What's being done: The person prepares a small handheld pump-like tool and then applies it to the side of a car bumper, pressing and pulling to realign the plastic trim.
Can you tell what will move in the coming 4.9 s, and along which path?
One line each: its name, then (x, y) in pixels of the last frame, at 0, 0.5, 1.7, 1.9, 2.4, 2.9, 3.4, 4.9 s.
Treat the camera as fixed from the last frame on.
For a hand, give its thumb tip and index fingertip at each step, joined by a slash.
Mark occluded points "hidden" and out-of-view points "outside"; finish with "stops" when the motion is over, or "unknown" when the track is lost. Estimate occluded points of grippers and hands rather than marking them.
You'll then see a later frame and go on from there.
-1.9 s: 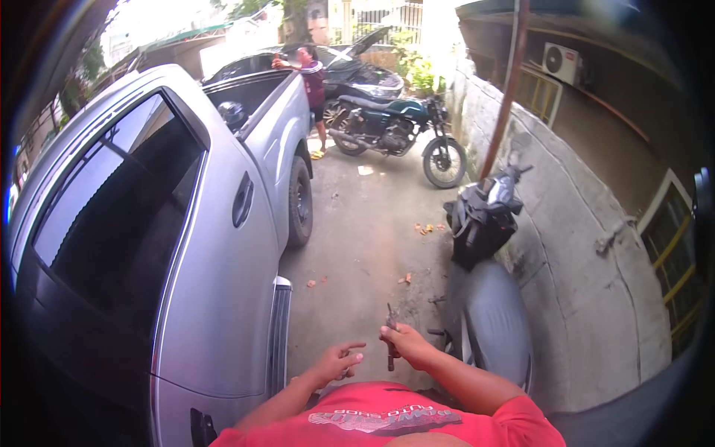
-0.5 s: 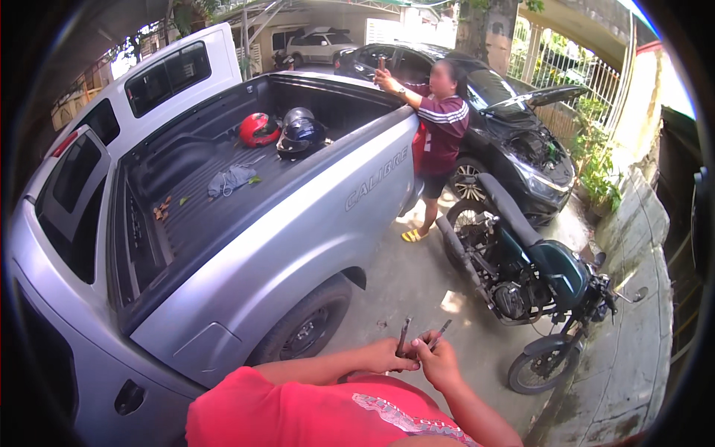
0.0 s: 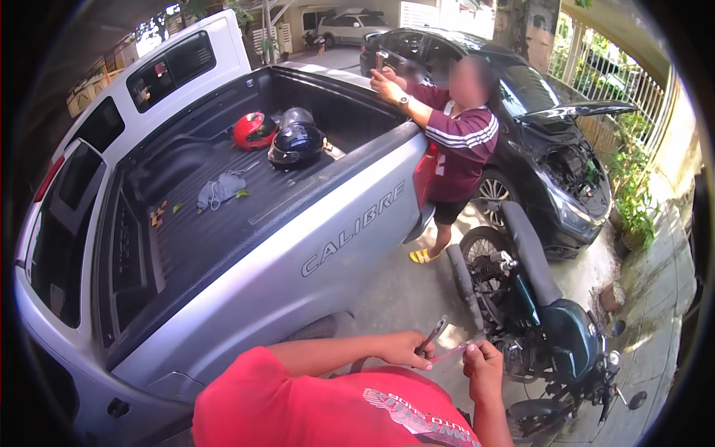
L-shaped metal socket wrench: (430, 339) (478, 258) (499, 185) (503, 179) (502, 172) (521, 223) (551, 323) (606, 428)
slim metal utility knife with green slider: (449, 353) (497, 272) (509, 198) (515, 192) (513, 189) (529, 243) (547, 346) (603, 435)
left hand: (430, 369)/(422, 364) (488, 282)/(485, 286) (500, 197)/(499, 196) (504, 190)/(502, 191) (505, 186)/(501, 187) (521, 237)/(520, 240) (540, 337)/(538, 338) (602, 441)/(597, 439)
right hand: (469, 347)/(465, 352) (515, 258)/(508, 266) (530, 271)/(530, 265) (531, 275)/(531, 272) (539, 249)/(537, 247) (514, 336)/(514, 335) (434, 443)/(430, 428) outside

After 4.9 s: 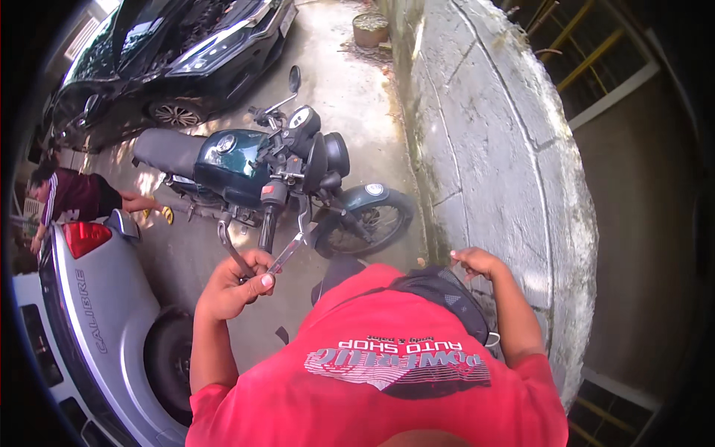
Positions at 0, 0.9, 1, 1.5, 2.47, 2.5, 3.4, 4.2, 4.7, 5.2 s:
L-shaped metal socket wrench: (236, 256) (197, 374) (187, 378) (156, 239) (218, 0) (218, 1) (270, 57) (270, 8) outside outside
slim metal utility knife with green slider: (286, 254) (201, 338) (187, 339) (35, 230) (213, 11) (217, 10) (277, 55) hidden hidden outside
small gray and black cylindrical pump-like tool: hidden (240, 372) (232, 370) (210, 235) (258, 4) (258, 4) hidden hidden hidden hidden
left hand: (269, 277)/(270, 272) (219, 359)/(219, 352) (208, 359)/(207, 351) (44, 231)/(52, 244) (234, 2)/(228, 15) (237, 2)/(230, 15) (280, 56)/(278, 58) (280, 6)/(281, 8) outside outside
right hand: (451, 253)/(453, 266) (439, 148)/(437, 151) (415, 128)/(412, 133) (350, 70)/(349, 74) (387, 57)/(386, 64) (391, 59)/(390, 66) (391, 31)/(393, 37) outside outside outside

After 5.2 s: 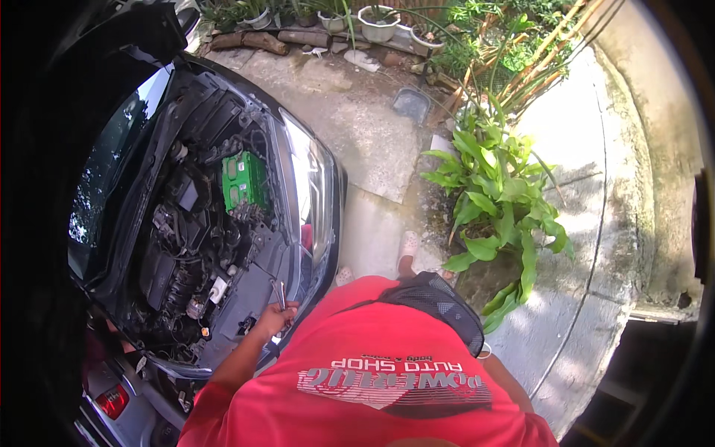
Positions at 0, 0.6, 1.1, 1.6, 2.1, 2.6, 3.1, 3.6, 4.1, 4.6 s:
L-shaped metal socket wrench: (277, 296) hidden hidden hidden (364, 293) (346, 290) (337, 282) (344, 280) (337, 221) hidden
slim metal utility knife with green slider: (283, 297) (341, 291) (355, 270) (349, 251) (365, 289) (351, 285) (339, 275) (347, 273) (339, 215) hidden
left hand: (295, 311)/(298, 307) (359, 293)/(357, 294) (366, 265)/(363, 269) (366, 256)/(366, 261) (383, 294)/(381, 299) (369, 301)/(371, 303) (357, 291)/(359, 292) (369, 279)/(372, 281) (358, 215)/(361, 218) unknown
right hand: (448, 368)/(445, 367) (447, 176)/(445, 181) (434, 164)/(433, 167) (421, 164)/(417, 166) (430, 205)/(427, 212) (446, 221)/(437, 228) (440, 205)/(432, 210) (420, 177)/(413, 184) (380, 113)/(380, 121) (366, 69)/(370, 75)

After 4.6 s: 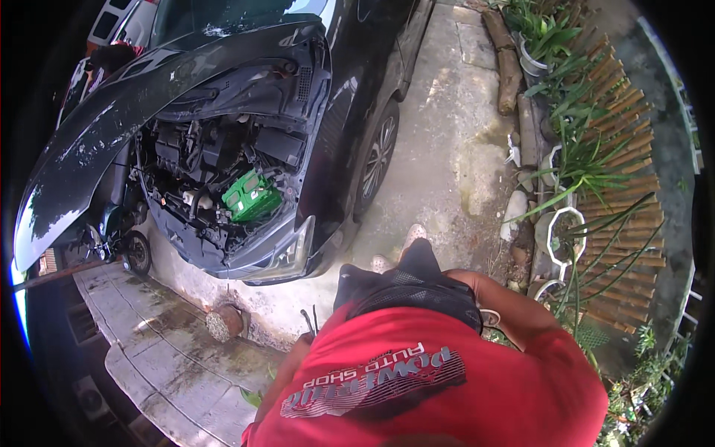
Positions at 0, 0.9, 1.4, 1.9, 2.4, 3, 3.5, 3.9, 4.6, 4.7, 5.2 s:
L-shaped metal socket wrench: hidden hidden hidden (367, 307) (342, 313) (360, 283) (347, 294) (335, 283) (339, 283) (334, 289) (334, 301)
slim metal utility knife with green slider: hidden hidden hidden (373, 301) (344, 302) (368, 260) (374, 262) (357, 264) (365, 258) (366, 256) (358, 257)
small gray and black cylindrical pump-like tool: hidden hidden hidden hidden hidden (402, 329) (408, 318) (400, 308) (410, 303) (411, 301) (400, 315)
right hand: (432, 286)/(426, 291) (484, 250)/(473, 253) (494, 261)/(483, 264) (496, 240)/(491, 245) (454, 182)/(448, 183) (375, 267)/(376, 268) (411, 254)/(379, 246) (441, 252)/(403, 239) (428, 266)/(423, 256) (428, 265)/(426, 258) (436, 264)/(433, 259)

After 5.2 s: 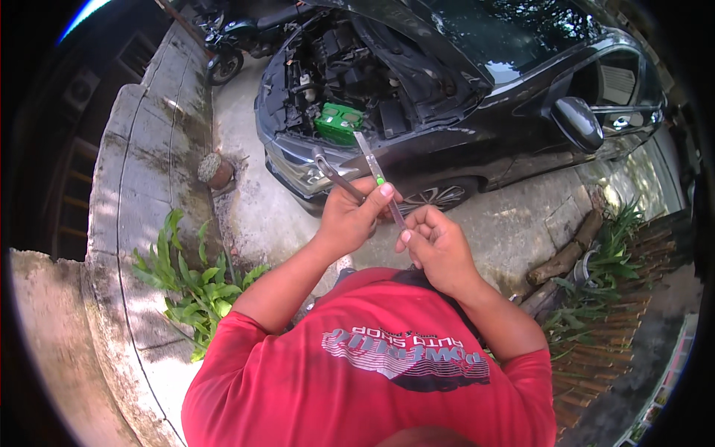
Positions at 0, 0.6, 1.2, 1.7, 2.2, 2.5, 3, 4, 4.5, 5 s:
L-shaped metal socket wrench: (343, 182) (298, 186) (289, 194) (289, 193) (293, 191) (305, 184) (302, 185) (317, 188) (319, 192) (312, 197)
slim metal utility knife with green slider: (380, 179) (358, 199) (359, 198) (354, 201) (353, 200) (362, 200) (346, 191) (365, 196) (366, 202) (355, 212)
small gray and black cylindrical pump-like tool: (358, 234) (341, 230) (340, 228) (340, 230) (342, 227) (349, 230) (333, 226) (350, 230) (353, 234) (344, 244)
left hand: (390, 190)/(396, 196) (359, 210)/(358, 185) (353, 210)/(353, 192) (348, 210)/(351, 198) (352, 199)/(349, 193) (363, 199)/(355, 191) (338, 182)/(344, 191) (356, 184)/(363, 192) (356, 190)/(365, 196) (342, 200)/(353, 206)
right hand: (406, 234)/(407, 230) (413, 219)/(419, 217) (407, 209)/(412, 206) (396, 218)/(400, 217) (387, 227)/(391, 225) (385, 225)/(391, 224) (402, 234)/(392, 205) (405, 226)/(391, 197) (410, 233)/(395, 196) (402, 245)/(382, 210)

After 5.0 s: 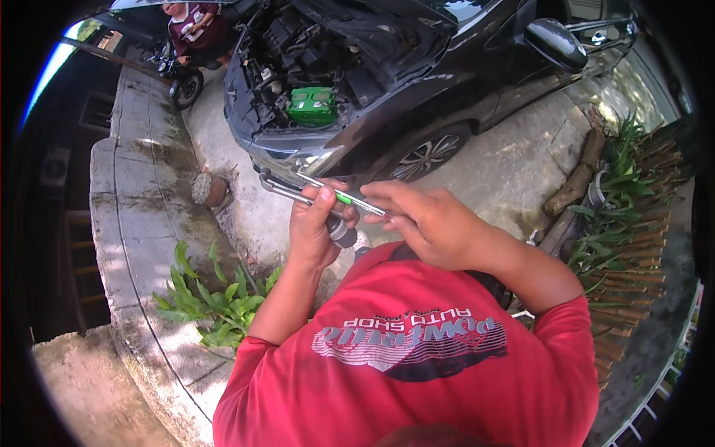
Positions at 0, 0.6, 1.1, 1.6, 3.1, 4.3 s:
L-shaped metal socket wrench: (294, 194) (306, 200) (346, 193) (335, 274) (401, 214) (405, 210)
slim metal utility knife with green slider: (342, 197) (356, 198) (400, 191) (467, 242) (409, 200) hidden
small gray and black cylindrical pump-like tool: (341, 232) (354, 239) (369, 241) hidden hidden (382, 210)
left hand: (325, 188)/(339, 190) (341, 190)/(354, 192) (383, 200)/(388, 200) (347, 289)/(342, 289) (401, 228)/(400, 228) (381, 199)/(383, 198)
right hand: (401, 218)/(369, 187) (402, 213)/(375, 193) (417, 207)/(398, 189) (470, 249)/(468, 247) (404, 205)/(400, 210) (404, 216)/(407, 208)

